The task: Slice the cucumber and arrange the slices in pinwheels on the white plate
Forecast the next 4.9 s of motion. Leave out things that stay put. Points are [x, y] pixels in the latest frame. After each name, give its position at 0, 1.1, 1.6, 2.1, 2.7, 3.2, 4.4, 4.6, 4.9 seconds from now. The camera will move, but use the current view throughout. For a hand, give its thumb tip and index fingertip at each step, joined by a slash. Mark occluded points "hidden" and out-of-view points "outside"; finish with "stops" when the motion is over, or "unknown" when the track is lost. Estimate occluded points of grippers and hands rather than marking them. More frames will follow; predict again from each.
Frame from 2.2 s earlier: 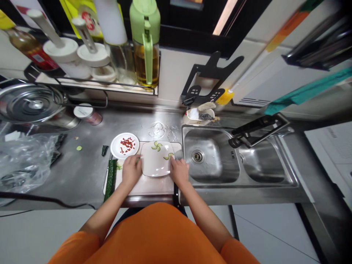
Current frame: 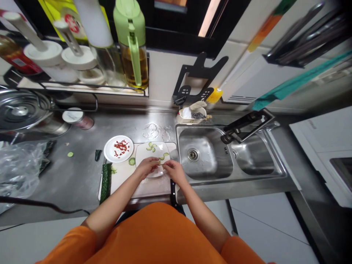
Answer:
thin cucumber slice: [161, 164] [165, 156] stops
thin cucumber slice: hidden hidden hidden hidden hidden [131, 162] [149, 166] [152, 169] [153, 170]
left hand: [161, 161]/[160, 160] [162, 153]/[162, 153] [162, 153]/[162, 152] [161, 153]/[162, 152] [137, 156]/[138, 154] [131, 163]/[129, 161] [149, 167]/[148, 166] [151, 168]/[151, 167] [152, 166]/[152, 169]
right hand: [164, 165]/[163, 166] [168, 158]/[168, 160] [168, 158]/[168, 159] [168, 158]/[167, 159] [170, 162]/[169, 162] [163, 169]/[162, 171] [153, 166]/[151, 164] [155, 166]/[153, 168] [157, 168]/[156, 169]

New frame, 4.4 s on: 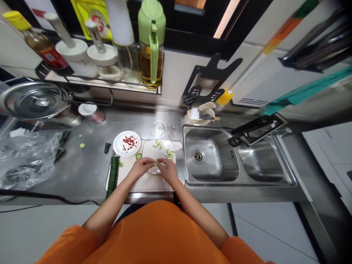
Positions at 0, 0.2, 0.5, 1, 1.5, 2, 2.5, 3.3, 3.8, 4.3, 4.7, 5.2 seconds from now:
thin cucumber slice: hidden hidden hidden hidden hidden hidden hidden hidden [138, 157] [138, 157] [145, 157] [159, 163]
left hand: [155, 163]/[155, 162] [158, 164]/[157, 164] [158, 162]/[158, 165] [157, 165]/[157, 162] [154, 165]/[154, 167] [156, 166]/[159, 166] [156, 168]/[159, 168] [140, 160]/[142, 157] [137, 158]/[136, 156] [137, 158]/[136, 158] [146, 158]/[145, 158] [160, 165]/[158, 162]
right hand: [159, 163]/[157, 160] [161, 163]/[159, 164] [163, 164]/[161, 166] [163, 167]/[161, 166] [163, 167]/[162, 168] [163, 171]/[161, 171] [161, 175]/[158, 172] [162, 174]/[159, 170] [162, 173]/[159, 169] [162, 174]/[159, 170] [163, 168]/[159, 165] [161, 162]/[161, 162]

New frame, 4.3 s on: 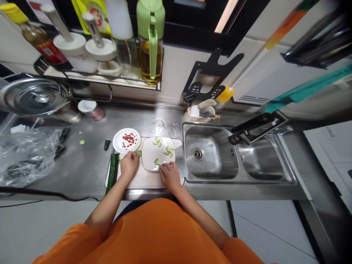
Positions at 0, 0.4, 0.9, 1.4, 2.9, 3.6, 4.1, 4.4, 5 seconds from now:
thin cucumber slice: [138, 154] [144, 154] [159, 160] [158, 160] [158, 164] stops
left hand: [137, 155]/[136, 155] [145, 155]/[144, 155] [159, 162]/[158, 159] [154, 162]/[155, 161] [155, 169]/[158, 168] [155, 170]/[158, 167] [136, 157]/[135, 153] stops
right hand: [162, 171]/[159, 167] [162, 165]/[158, 162] [161, 159]/[160, 160] [161, 159]/[161, 159] [161, 161]/[159, 162] [164, 160]/[162, 161] [168, 163]/[165, 165] stops

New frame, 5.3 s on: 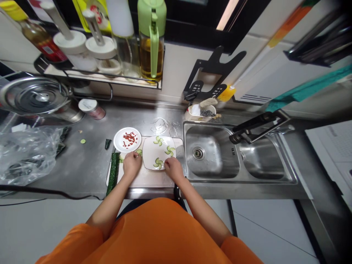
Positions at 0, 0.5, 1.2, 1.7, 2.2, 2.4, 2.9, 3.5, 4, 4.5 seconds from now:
thin cucumber slice: [139, 153] [141, 153] [150, 154] [148, 150] stops
left hand: [138, 156]/[138, 156] [142, 154]/[140, 153] [151, 156]/[148, 155] [143, 153]/[146, 152] [145, 156]/[148, 154] [145, 158]/[148, 154] [148, 163]/[147, 154] [148, 163]/[147, 154] [146, 161]/[147, 154] [137, 154]/[137, 153]
right hand: [167, 163]/[165, 165] [161, 160]/[159, 160] [152, 154]/[152, 155] [151, 150]/[151, 151] [153, 149]/[152, 151] [152, 149]/[151, 152] [153, 155]/[151, 152] [153, 158]/[151, 152] [153, 158]/[151, 153] [159, 158]/[157, 155]

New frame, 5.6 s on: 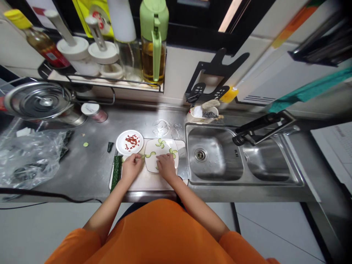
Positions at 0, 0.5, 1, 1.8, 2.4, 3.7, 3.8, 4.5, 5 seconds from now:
thin cucumber slice: [143, 157] [152, 159] [153, 161] [151, 154] stops
left hand: [140, 159]/[140, 157] [150, 159]/[150, 158] [152, 157]/[151, 158] [148, 151]/[150, 150] [149, 151]/[150, 150] [148, 151]/[150, 151] [148, 151]/[150, 150] [127, 143]/[126, 142] [126, 142]/[126, 143]

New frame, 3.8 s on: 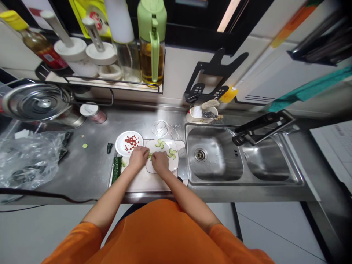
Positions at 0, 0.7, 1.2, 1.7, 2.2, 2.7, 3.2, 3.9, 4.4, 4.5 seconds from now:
small red chili piece: hidden hidden [129, 146] [148, 151] [151, 154] [149, 153] [147, 155] [149, 155] stops
left hand: [147, 152]/[149, 151] [126, 144]/[125, 143] [126, 143]/[126, 144] [146, 152]/[146, 153] [150, 154]/[149, 157] [146, 154]/[147, 154] [143, 156]/[149, 153] stops

